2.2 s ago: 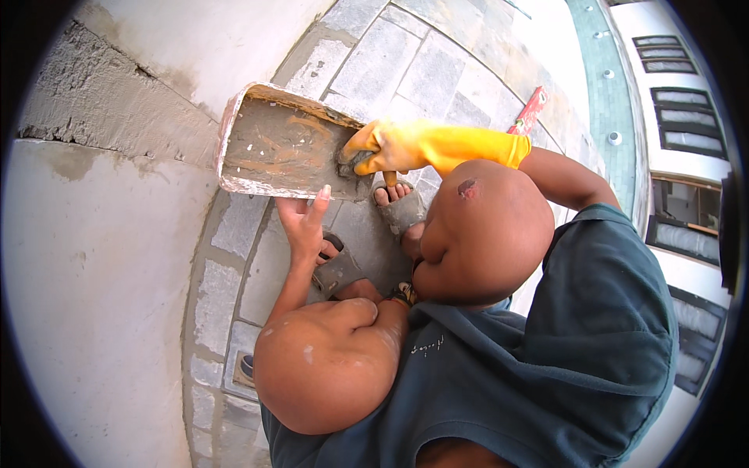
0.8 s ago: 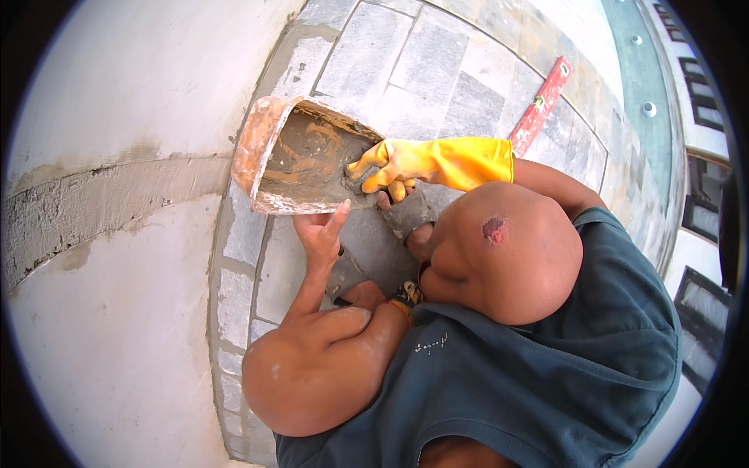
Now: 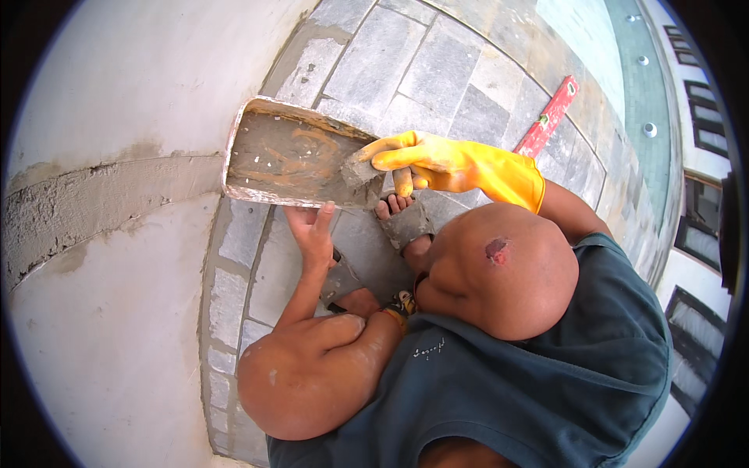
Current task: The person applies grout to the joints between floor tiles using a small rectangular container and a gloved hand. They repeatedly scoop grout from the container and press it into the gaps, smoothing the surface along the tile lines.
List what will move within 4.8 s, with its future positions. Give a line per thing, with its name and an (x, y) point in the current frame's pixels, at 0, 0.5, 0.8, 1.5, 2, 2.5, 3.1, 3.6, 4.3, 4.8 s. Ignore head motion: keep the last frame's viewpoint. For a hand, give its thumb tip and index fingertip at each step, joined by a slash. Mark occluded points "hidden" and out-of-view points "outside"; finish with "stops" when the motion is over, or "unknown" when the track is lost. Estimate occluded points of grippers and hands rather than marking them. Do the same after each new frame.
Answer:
rectangular orange plastic grout tray: (300, 156) (290, 168) (295, 165) (309, 154) (303, 153) (282, 153) (302, 189) (268, 216) (303, 403) (426, 415)
small trowel with wooden handle: (367, 173) (350, 170) (354, 181) (360, 187) (358, 190) (351, 169) (354, 160) (299, 199) (297, 370) (347, 444)
left hand: (327, 201)/(293, 181) (337, 211)/(302, 186) (342, 215)/(307, 188) (348, 215)/(308, 183) (346, 213)/(304, 183) (314, 199)/(284, 182) (301, 213)/(298, 200) (287, 215)/(288, 202) (313, 395)/(304, 374) (430, 399)/(433, 388)
right hand: (381, 165)/(361, 163) (358, 180)/(350, 160) (360, 193)/(344, 178) (381, 195)/(354, 183) (377, 195)/(353, 184) (365, 166)/(348, 167) (368, 144)/(351, 151) (304, 203)/(295, 192) (293, 371)/(288, 371) (347, 446)/(344, 444)

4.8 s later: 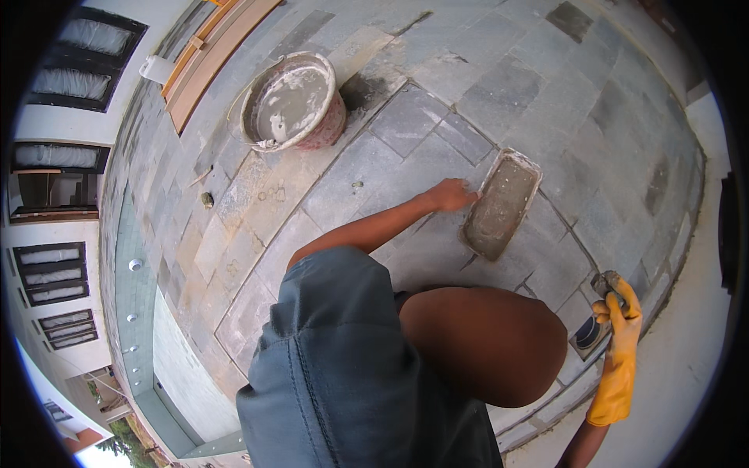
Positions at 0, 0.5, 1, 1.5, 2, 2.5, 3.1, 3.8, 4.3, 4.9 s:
small trowel with wooden handle: (609, 288) (603, 296) (589, 352) (594, 364) (592, 367) (591, 371) (588, 367) (585, 362) (585, 366) (587, 371)
green sponge: hidden hidden (303, 105) (302, 99) (311, 91) (280, 75) (275, 87) (261, 90) (267, 73) (494, 188)
left hand: (480, 196)/(466, 186) (293, 113)/(282, 112) (306, 109)/(294, 96) (292, 83)/(300, 87) (299, 74)/(313, 83) (269, 73)/(273, 66) (273, 79)/(273, 71) (269, 68)/(260, 81) (281, 59)/(266, 59) (508, 192)/(505, 178)
right hand: (610, 297)/(612, 281) (606, 304)/(609, 290) (593, 359)/(597, 348) (597, 374)/(599, 364) (595, 378)/(598, 369) (596, 382)/(599, 371) (591, 379)/(594, 369) stops

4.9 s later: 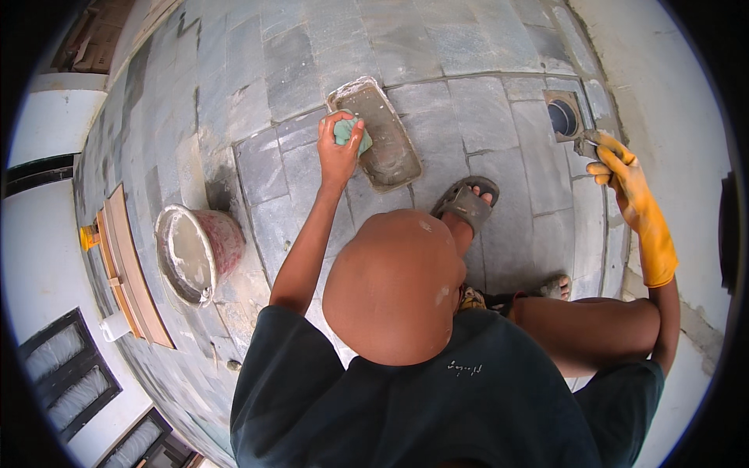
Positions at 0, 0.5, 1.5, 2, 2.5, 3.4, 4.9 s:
rectangular orange plastic grout tray: (377, 133) (377, 133) (377, 133) (377, 133) (377, 133) (448, 94) (639, 252)
small trowel with wooden handle: (590, 146) (585, 144) (585, 145) (584, 150) (569, 143) (599, 163) (615, 276)
green sponge: (351, 135) (363, 145) (373, 155) (230, 189) (187, 275) hidden hidden
left hand: (359, 124)/(347, 119) (374, 133)/(368, 131) (382, 146)/(378, 142) (223, 166)/(218, 165) (167, 229)/(145, 231) (418, 85)/(413, 88) (660, 234)/(637, 225)
right hand: (602, 151)/(593, 141) (599, 152)/(589, 141) (596, 151)/(586, 141) (597, 155)/(587, 145) (585, 150)/(575, 141) (610, 177)/(596, 160) (615, 302)/(612, 286)

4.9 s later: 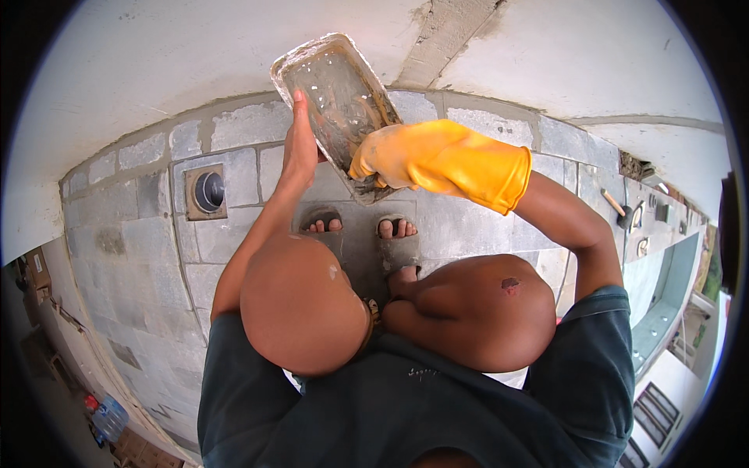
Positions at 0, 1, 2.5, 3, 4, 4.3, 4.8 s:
rectangular orange plastic grout tray: (339, 115) (342, 139) (362, 150) (345, 163) (355, 163) (357, 160) (363, 158)
small trowel with wooden handle: (365, 180) (370, 194) (389, 178) (364, 210) (353, 201) (346, 203) (356, 212)
left hand: (295, 90)/(311, 99) (303, 136)/(318, 133) (338, 144)/(339, 139) (313, 158)/(334, 153) (327, 157)/(333, 150) (328, 155)/(334, 149) (332, 153)/(343, 152)
right hand: (405, 184)/(386, 174) (375, 192)/(360, 180) (401, 202)/(392, 188) (349, 216)/(342, 206) (364, 224)/(354, 208) (347, 215)/(334, 204) (370, 216)/(351, 206)

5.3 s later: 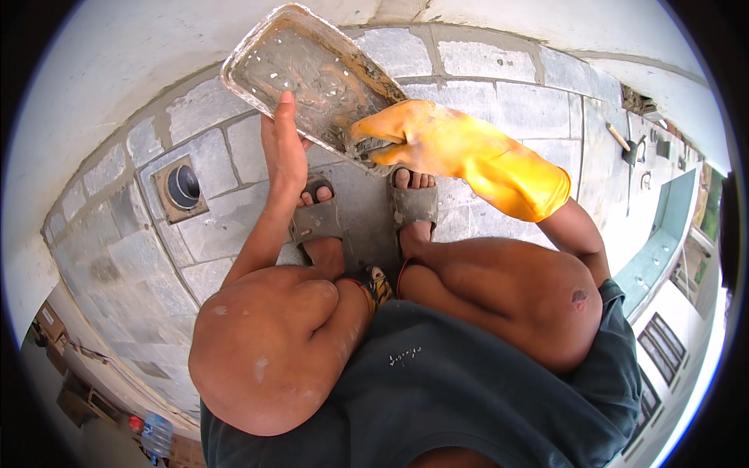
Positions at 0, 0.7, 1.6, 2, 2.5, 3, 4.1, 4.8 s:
rectangular orange plastic grout tray: (316, 88) (331, 108) (323, 92) (332, 87) (338, 91) (329, 96) (348, 75) (335, 101)
small trowel with wooden handle: (365, 147) (338, 111) (356, 146) (374, 122) (360, 131) (358, 146) (404, 115) (371, 150)
left hand: (281, 95)/(293, 89) (294, 103)/(295, 105) (295, 93)/(290, 92) (311, 97)/(297, 90) (325, 106)/(309, 93) (308, 97)/(301, 103) (304, 78)/(284, 81) (322, 96)/(295, 94)
right hand: (380, 155)/(357, 127) (419, 154)/(389, 122) (402, 152)/(375, 126) (415, 152)/(391, 125) (376, 147)/(360, 127) (395, 165)/(376, 145) (402, 121)/(396, 102) (387, 158)/(370, 144)

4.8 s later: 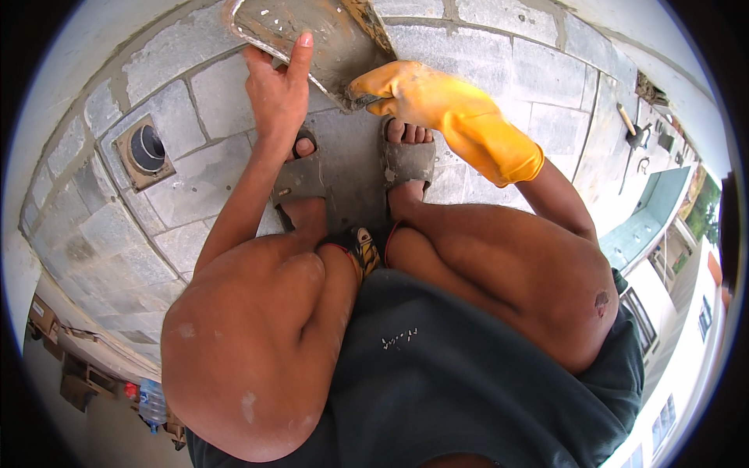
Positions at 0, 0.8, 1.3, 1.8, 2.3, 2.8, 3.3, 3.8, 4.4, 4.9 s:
rectangular orange plastic grout tray: (318, 41) (329, 42) (345, 39) (361, 38) (350, 39) (357, 38) (357, 34) (354, 34) (349, 16) (333, 19)
small trowel with wooden handle: (360, 99) (352, 91) (364, 86) (389, 64) (373, 85) (363, 86) (355, 74) (353, 67) (349, 47) (333, 9)
left hand: (303, 36)/(269, 34) (315, 40)/(277, 31) (337, 44)/(297, 25) (368, 55)/(317, 30) (355, 61)/(316, 38) (361, 59)/(314, 36) (348, 41)/(307, 15) (344, 35)/(302, 14) (339, 18)/(301, 2) (312, 4)/outside
right hand: (379, 110)/(360, 92) (353, 98)/(353, 74) (397, 96)/(376, 61) (431, 95)/(407, 69) (384, 96)/(376, 77) (365, 76)/(357, 76) (365, 64)/(352, 66) (367, 54)/(350, 51) (365, 37)/(349, 34) (358, 0)/outside

